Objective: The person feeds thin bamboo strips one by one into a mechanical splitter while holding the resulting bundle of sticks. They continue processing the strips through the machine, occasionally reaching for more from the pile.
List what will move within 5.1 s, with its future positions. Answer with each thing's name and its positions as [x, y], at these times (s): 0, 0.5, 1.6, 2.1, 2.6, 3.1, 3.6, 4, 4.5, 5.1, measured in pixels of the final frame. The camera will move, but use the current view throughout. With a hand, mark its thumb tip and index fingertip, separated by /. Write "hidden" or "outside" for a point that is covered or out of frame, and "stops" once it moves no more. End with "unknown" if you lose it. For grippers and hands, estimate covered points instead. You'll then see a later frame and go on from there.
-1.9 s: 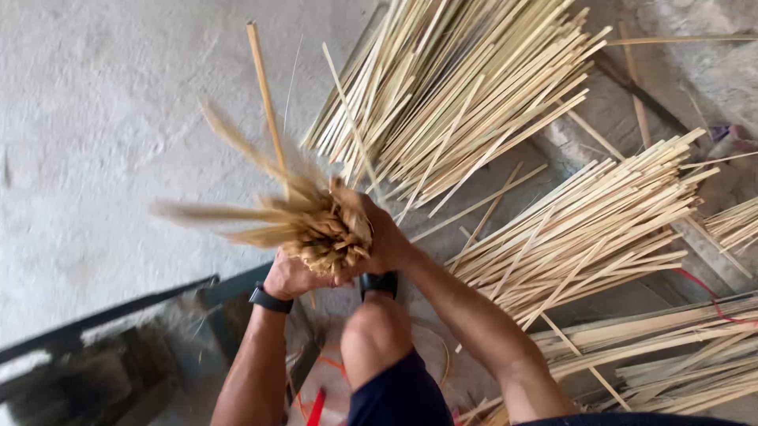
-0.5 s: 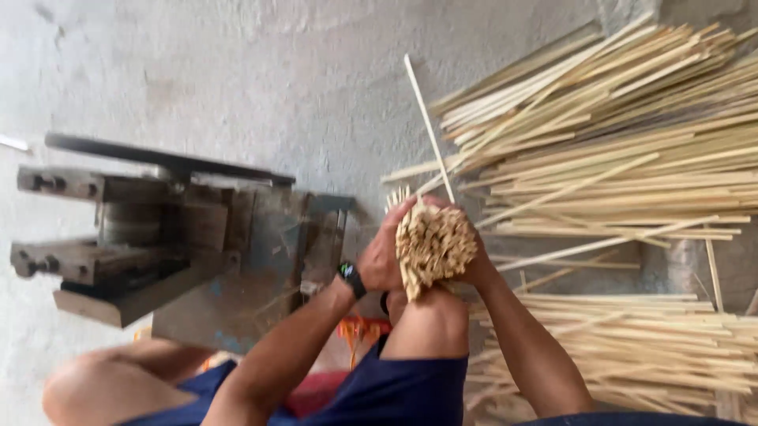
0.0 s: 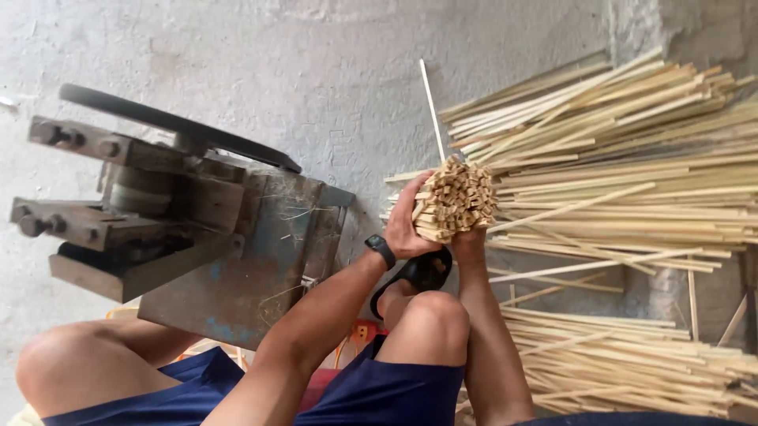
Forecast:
large bundle of bamboo strips: [450, 204] [382, 133] [323, 266] [313, 272] [346, 295] [362, 309] [368, 311] [373, 300] stops
thin bamboo strip: hidden hidden hidden hidden hidden hidden [383, 252] [365, 263] [363, 229] [49, 126]
left hand: [449, 238]/[429, 171] [383, 156]/[346, 106] [178, 372]/[197, 352] [225, 331]/[231, 333] [157, 339]/[167, 336] [257, 318]/[282, 319] [280, 318]/[300, 313] [143, 268]/[139, 257] [124, 168]/[131, 158] [93, 132]/[107, 116]
right hand: [449, 209]/[459, 184] [355, 161]/[383, 76] [279, 267]/[301, 225] [269, 280]/[282, 226] [289, 287]/[311, 239] [354, 257]/[366, 240] [379, 259]/[383, 248] [358, 271]/[349, 259] [310, 214]/[298, 198] [397, 237]/[399, 224]

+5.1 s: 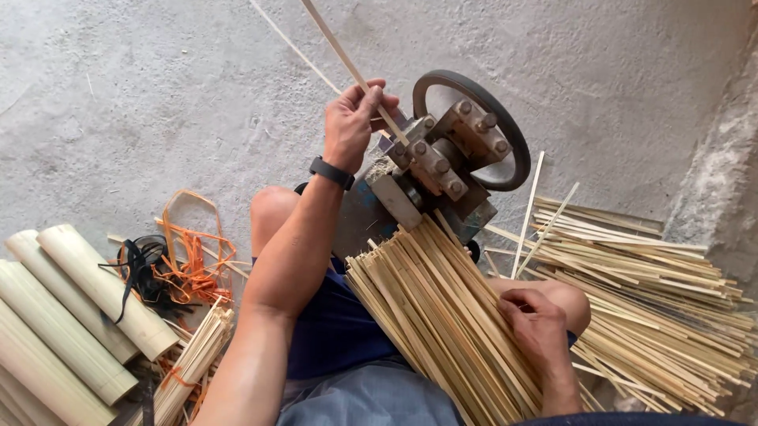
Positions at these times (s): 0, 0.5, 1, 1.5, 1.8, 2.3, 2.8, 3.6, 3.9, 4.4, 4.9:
bunch of split bamboo sticks: hidden hidden hidden hidden hidden hidden [333, 63] [359, 69] [336, 67] [349, 82] [348, 76]
thin bamboo strip: [343, 57] [335, 62] [351, 67] [355, 71] [356, 73] hidden hidden hidden hidden hidden hidden
thin bamboo strip: hidden hidden [527, 279] [533, 277] [487, 232] [356, 66] hidden hidden hidden hidden hidden
thin bamboo strip: hidden hidden hidden hidden hidden hidden [527, 293] [365, 70] [356, 80] hidden hidden
thin bamboo strip: hidden hidden hidden hidden hidden hidden hidden hidden [510, 293] [481, 228] [365, 82]
left hand: [373, 87]/[383, 81] [342, 72]/[356, 67] [362, 78]/[372, 82] [381, 89]/[381, 94] [380, 86]/[381, 92] [373, 77]/[382, 81] [343, 65]/[357, 69] [372, 71]/[383, 76] [346, 62]/[362, 64] [377, 81]/[377, 90] [362, 69]/[373, 75]
right hand: [504, 303]/[504, 293] [510, 310]/[513, 294] [523, 285]/[528, 279] [515, 271]/[519, 258] [504, 262]/[510, 249] [503, 303]/[504, 294] [521, 298]/[520, 287] [497, 289]/[498, 287] [510, 295]/[508, 285] [491, 246]/[496, 231] [501, 302]/[502, 297]

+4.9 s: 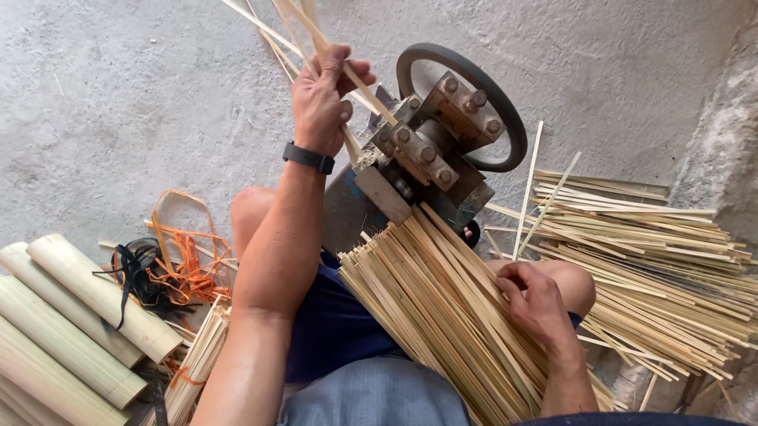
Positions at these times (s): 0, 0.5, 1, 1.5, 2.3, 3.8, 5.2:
bunch of split bamboo sticks: [317, 57] [312, 60] [331, 62] [286, 50] [320, 55] [294, 43] outside
thin bamboo strip: hidden [535, 267] [341, 65] hidden hidden hidden hidden
thin bamboo strip: hidden hidden hidden [503, 284] [523, 266] hidden hidden
thin bamboo strip: hidden hidden hidden hidden [505, 288] [533, 285] hidden
left hand: [332, 48]/[345, 52] [325, 49]/[340, 66] [352, 57]/[360, 71] [288, 40]/[312, 47] [350, 54]/[356, 63] [306, 41]/[328, 58] [331, 60]/[340, 74]
right hand: [501, 279]/[501, 275] [503, 239]/[506, 235] [488, 275]/[490, 265] [503, 288]/[504, 278] [530, 273]/[534, 265] [523, 284]/[530, 270] [457, 269]/[462, 256]

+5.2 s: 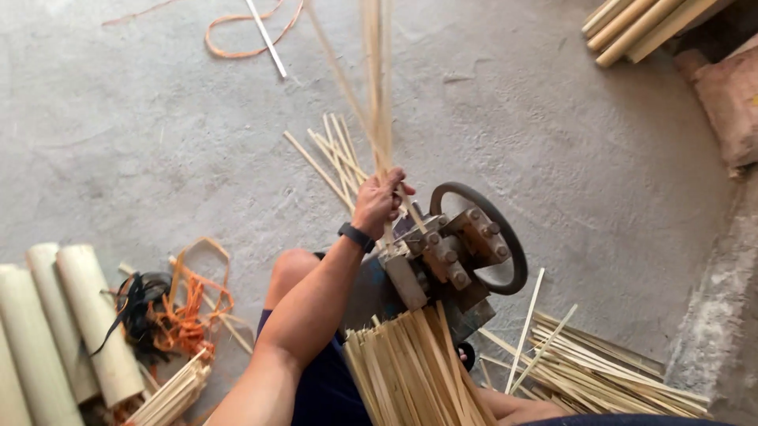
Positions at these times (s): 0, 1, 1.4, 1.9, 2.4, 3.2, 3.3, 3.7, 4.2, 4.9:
bunch of split bamboo sticks: [379, 118] [343, 121] [391, 132] [402, 141] [388, 114] [355, 122] [363, 124] [380, 140] [387, 147] [391, 152]
thin bamboo strip: hidden hidden [526, 379] [493, 307] [367, 120] hidden hidden hidden hidden hidden
thin bamboo strip: hidden hidden hidden hidden hidden hidden hidden [532, 413] [549, 392] [396, 167]
thin bamboo strip: hidden hidden hidden hidden hidden hidden hidden [509, 416] [531, 422] [519, 406]
left hand: [397, 171]/[400, 182] [377, 164]/[388, 172] [412, 170]/[411, 176] [422, 181]/[419, 187] [400, 169]/[402, 183] [381, 153]/[387, 162] [386, 155]/[393, 163] [403, 164]/[394, 181] [411, 172]/[406, 178] [409, 170]/[411, 181]
right hand: [465, 377]/[472, 365] [488, 399]/[492, 390] [526, 386]/[532, 375] [511, 344]/[528, 326] [496, 368]/[507, 358] [522, 425]/[526, 413] outside/[513, 415] outside/[530, 421] [559, 408]/[564, 398] [514, 400]/[513, 399]

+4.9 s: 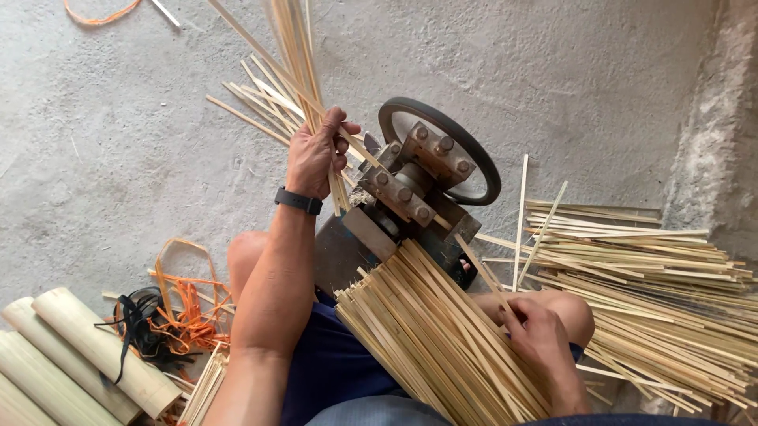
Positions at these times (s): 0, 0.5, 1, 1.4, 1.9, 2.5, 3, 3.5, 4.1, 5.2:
bunch of split bamboo sticks: [308, 92] [256, 82] [307, 91] [265, 88] [307, 94] [277, 89] [307, 94] [300, 95] [276, 94] [309, 102]
thin bamboo strip: [512, 314] [522, 285] [324, 105] hidden hidden hidden hidden hidden hidden hidden
thin bamboo strip: hidden hidden hidden [513, 309] [466, 243] [307, 111] hidden hidden hidden hidden
thin bamboo strip: hidden hidden hidden hidden hidden hidden [465, 237] [312, 102] hidden hidden
thin bamboo strip: hidden hidden hidden hidden hidden hidden hidden hidden [485, 329] [463, 236]
left hand: [335, 109]/[343, 121] [280, 94]/[295, 108] [333, 105]/[344, 122] [290, 93]/[302, 102] [342, 115]/[343, 119] [300, 91]/[314, 102] [337, 107]/[338, 114] [328, 103]/[332, 109] [299, 92]/[307, 109] [343, 115]/[340, 114]
right hand: [505, 310]/[504, 308] [481, 265]/[484, 249] [469, 328]/[478, 319] [513, 314]/[511, 301] [473, 259]/[480, 244] [511, 323]/[506, 312] [482, 264]/[481, 247] [483, 322]/[483, 315] [479, 333]/[480, 316] [486, 265]/[497, 247]

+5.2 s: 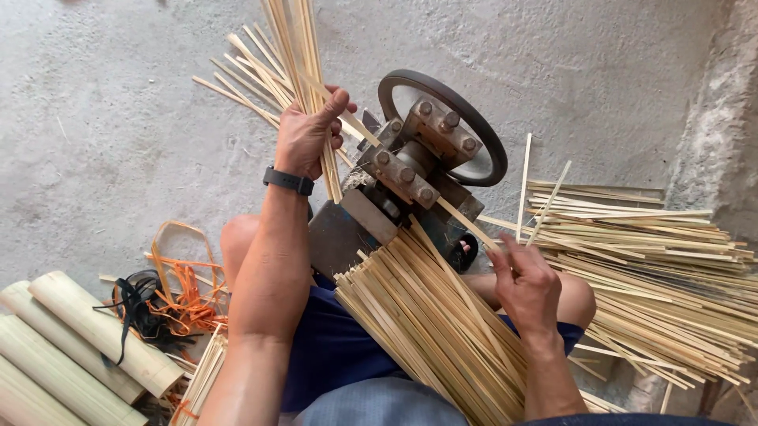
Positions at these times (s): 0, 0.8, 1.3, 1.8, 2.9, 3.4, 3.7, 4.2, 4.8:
bunch of split bamboo sticks: [307, 80] [271, 73] [312, 81] [290, 77] [301, 80] [274, 74] [309, 78] [292, 77] [287, 76]
thin bamboo strip: hidden [518, 269] [467, 225] [312, 93] hidden hidden hidden hidden hidden
thin bamboo strip: hidden hidden hidden [500, 300] [315, 84] hidden hidden hidden hidden
thin bamboo strip: hidden hidden hidden hidden hidden [526, 280] [469, 225] [313, 88] hidden
thin bamboo strip: hidden hidden hidden hidden hidden hidden hidden [511, 292] [533, 280]
left hand: [343, 95]/[339, 94] [301, 71]/[304, 87] [346, 96]/[342, 94] [317, 79]/[322, 88] [326, 82]/[330, 86] [307, 71]/[309, 76] [342, 94]/[338, 92] [317, 79]/[321, 80] [321, 83]/[318, 87]
right hand: [487, 251]/[499, 232] [515, 278]/[514, 263] [488, 253]/[491, 232] [503, 306]/[499, 297] [490, 309]/[484, 295] [500, 262]/[500, 253] [489, 251]/[494, 234] [514, 294]/[514, 290] [515, 273]/[517, 262]

